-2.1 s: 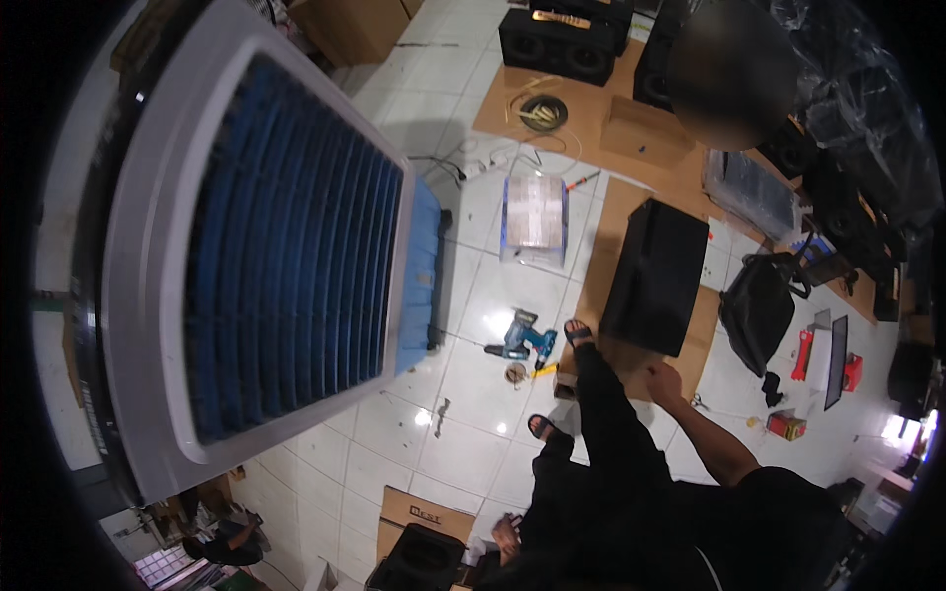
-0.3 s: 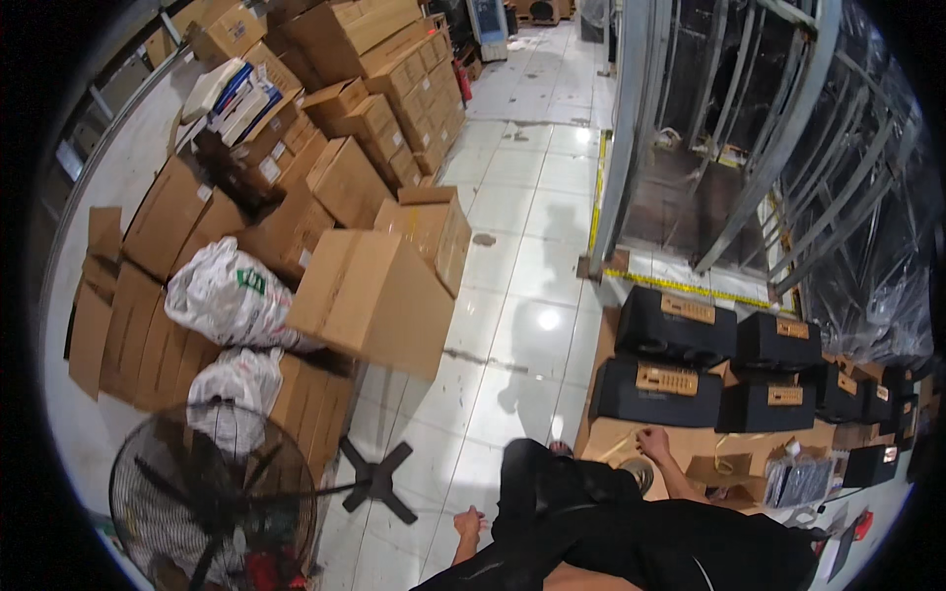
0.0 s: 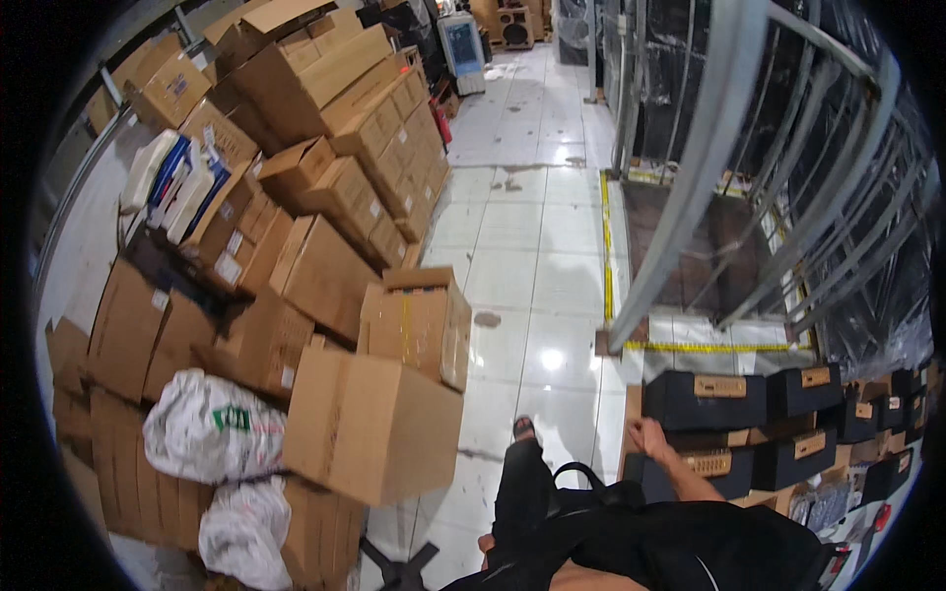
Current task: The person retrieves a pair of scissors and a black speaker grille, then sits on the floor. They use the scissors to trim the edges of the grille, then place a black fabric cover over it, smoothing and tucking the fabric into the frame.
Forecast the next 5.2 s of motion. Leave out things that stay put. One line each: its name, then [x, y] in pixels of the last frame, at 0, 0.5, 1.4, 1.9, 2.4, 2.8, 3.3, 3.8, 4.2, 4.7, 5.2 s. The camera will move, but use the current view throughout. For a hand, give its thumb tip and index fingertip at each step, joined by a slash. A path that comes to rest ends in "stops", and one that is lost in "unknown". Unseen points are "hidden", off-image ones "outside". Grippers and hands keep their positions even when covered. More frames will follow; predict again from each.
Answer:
left hand: [491, 528]/[497, 531] [421, 320]/[428, 321] [467, 158]/[469, 164] [488, 124]/[489, 129] [496, 88]/[497, 91] [497, 68]/[497, 72] [501, 70]/[501, 74] [487, 45]/[489, 48] [484, 46]/[486, 48] [473, 68]/[475, 69] [468, 79]/[469, 81]
right hand: [629, 433]/[634, 433] [620, 384]/[625, 388] [580, 182]/[584, 186] [569, 112]/[571, 116] [569, 91]/[571, 93] [558, 80]/[560, 82] [542, 41]/[543, 44] [538, 45]/[540, 46] [519, 36]/[521, 37] [533, 28]/[536, 30] [523, 24]/[525, 23]

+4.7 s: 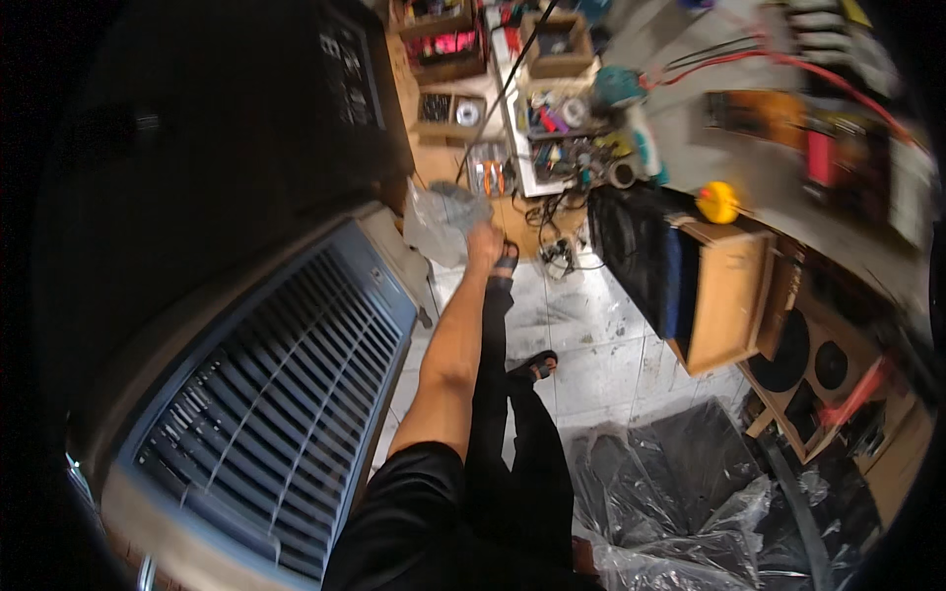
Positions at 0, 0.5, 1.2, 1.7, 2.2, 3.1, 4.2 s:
long-nose pliers with red and yellow handles: [489, 174] [488, 163] [646, 547] outside outside [221, 542] [180, 399]
left hand: [496, 224]/[495, 235] [493, 180]/[487, 183] [622, 510]/[618, 492] outside outside [315, 515]/[323, 511] [228, 470]/[231, 469]
right hand: [566, 544]/[567, 540] [587, 550]/[582, 557] [634, 521]/[635, 501] outside outside [220, 527]/[230, 533] [186, 401]/[186, 394]

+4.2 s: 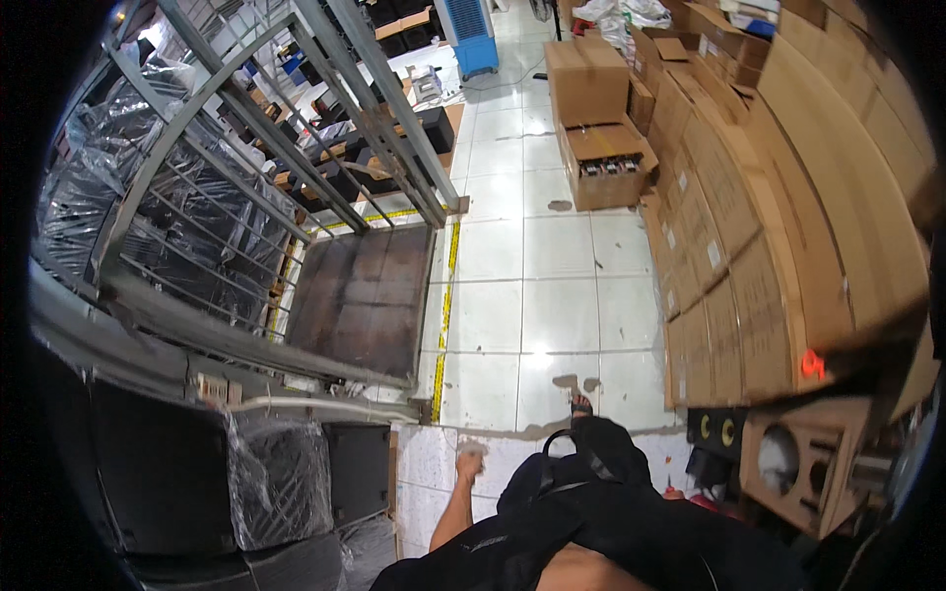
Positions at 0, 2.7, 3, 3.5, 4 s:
long-nose pliers with red and yellow handles: [670, 491] [446, 54] [420, 50] [394, 42] [391, 54]
left hand: [475, 451]/[477, 458] outside [351, 33]/[350, 33] [352, 47]/[350, 50] [344, 49]/[342, 52]
right hand: [658, 495]/[665, 497] [446, 55]/[449, 55] [419, 51]/[422, 51] [391, 44]/[396, 44] [388, 55]/[393, 54]

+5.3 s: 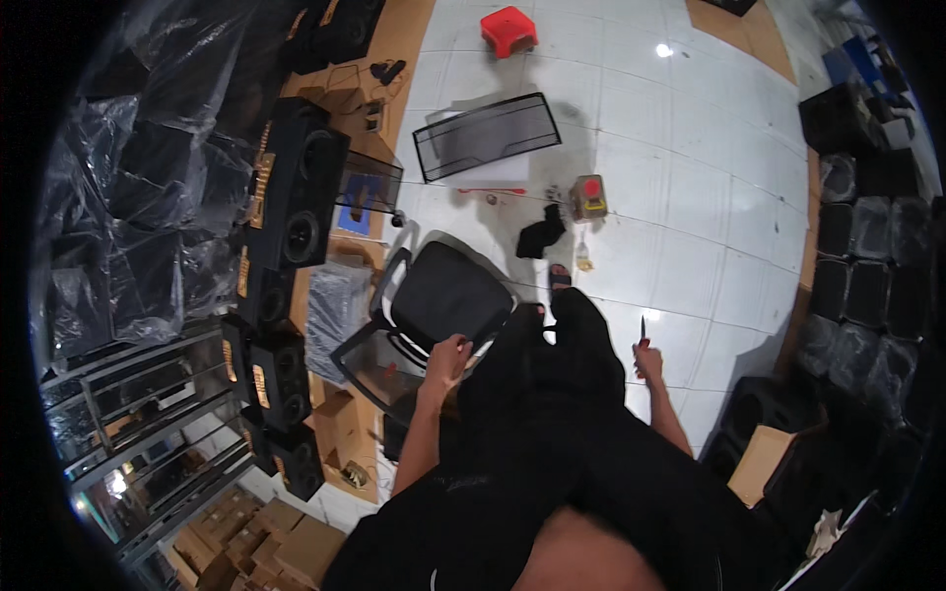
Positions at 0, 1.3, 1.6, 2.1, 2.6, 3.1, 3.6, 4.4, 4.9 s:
long-nose pliers with red and yellow handles: [645, 341] [570, 157] [575, 125] [564, 162] [549, 187] [552, 189] [528, 194] [520, 187] [520, 186]
black mesh speaker grille with logo: [486, 137] [486, 137] [485, 136] [482, 134] [482, 140] [477, 140] [476, 157] [483, 158] [484, 156]
left hand: [465, 343]/[460, 342] [378, 172]/[384, 188] [385, 154]/[391, 165] [378, 115]/[381, 128] [426, 81]/[413, 76] [485, 176]/[488, 171] [464, 176]/[466, 177] [471, 175]/[472, 175] [472, 175]/[474, 175]
right hand: [628, 346]/[632, 358] [558, 160]/[567, 173] [565, 125]/[569, 139] [561, 162]/[557, 171] [556, 188]/[544, 194] [544, 198]/[556, 195] [539, 201]/[535, 191] [528, 185]/[532, 178] [523, 192]/[531, 181]

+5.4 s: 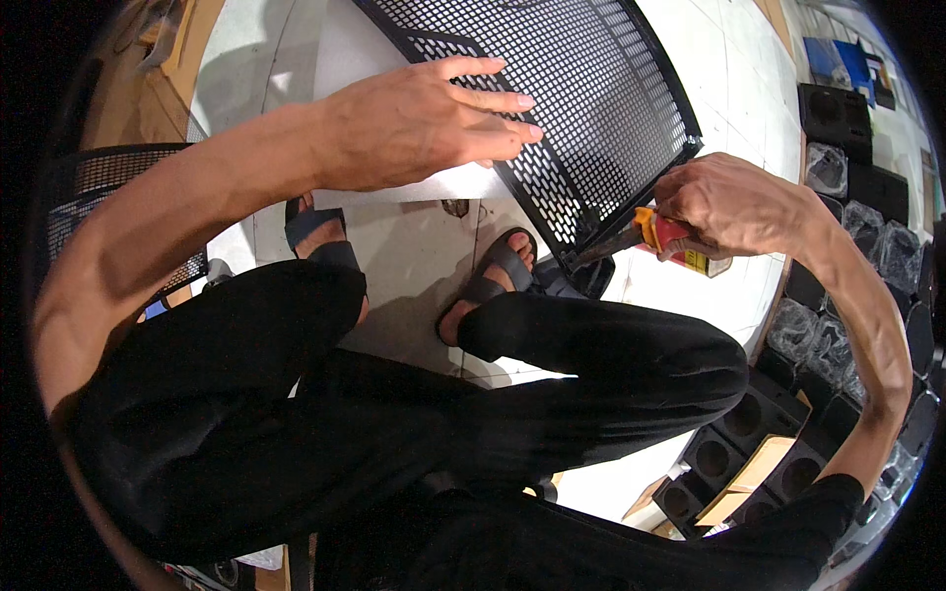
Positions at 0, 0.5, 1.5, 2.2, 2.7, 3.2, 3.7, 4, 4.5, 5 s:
long-nose pliers with red and yellow handles: [646, 228] [641, 230] [636, 234] [630, 215] [628, 217] [630, 220] [603, 161] [574, 169] [563, 186] [697, 184]
black mesh speaker grille with logo: [559, 96] [556, 100] [554, 98] [550, 92] [552, 95] [553, 92] [545, 88] [536, 84] stops
right hand: [673, 234]/[687, 219] [670, 241]/[656, 216] [659, 241]/[661, 221] [660, 245]/[692, 207] [652, 242]/[647, 197] [662, 226]/[639, 198] [633, 130]/[598, 112] [614, 122]/[573, 113] [578, 135]/[605, 122] [735, 212]/[716, 159]

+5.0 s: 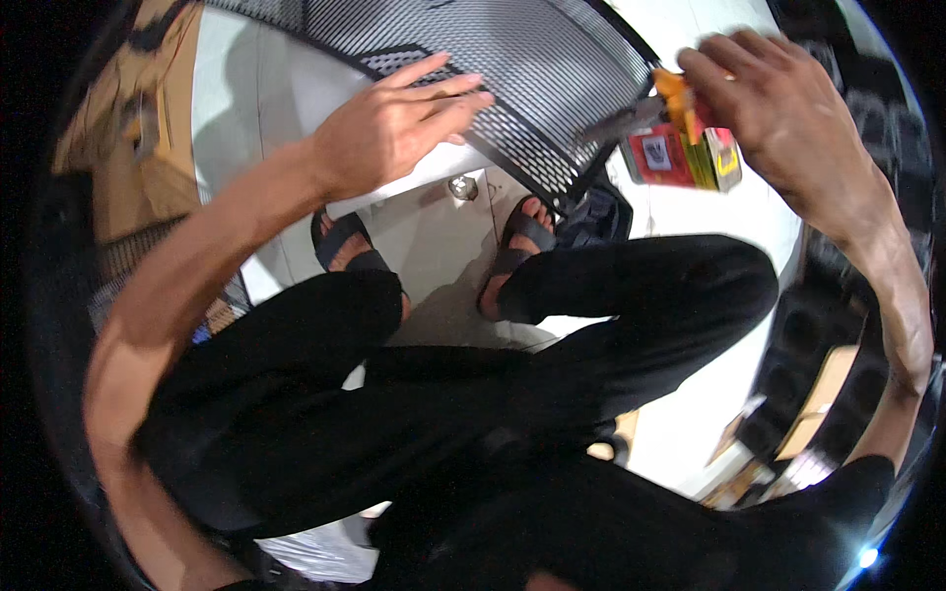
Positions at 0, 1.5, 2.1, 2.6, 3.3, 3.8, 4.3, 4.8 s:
long-nose pliers with red and yellow handles: [668, 103] [580, 251] [573, 251] [569, 252] [570, 252] [570, 266] [574, 263] [584, 261]
black mesh speaker grille with logo: [495, 62] [481, 37] stops
left hand: [444, 136]/[456, 122] [490, 147]/[485, 132] [487, 147]/[479, 134] [485, 151]/[484, 134] [483, 150]/[491, 126] [487, 151]/[494, 125] [488, 152]/[488, 130] [488, 153]/[485, 136]
right hand: [714, 119]/[677, 75] [566, 268]/[568, 271] [554, 252]/[553, 268] [547, 260]/[542, 272] [543, 261]/[533, 271] [551, 275]/[546, 280] [562, 269]/[561, 272] [572, 267]/[578, 276]

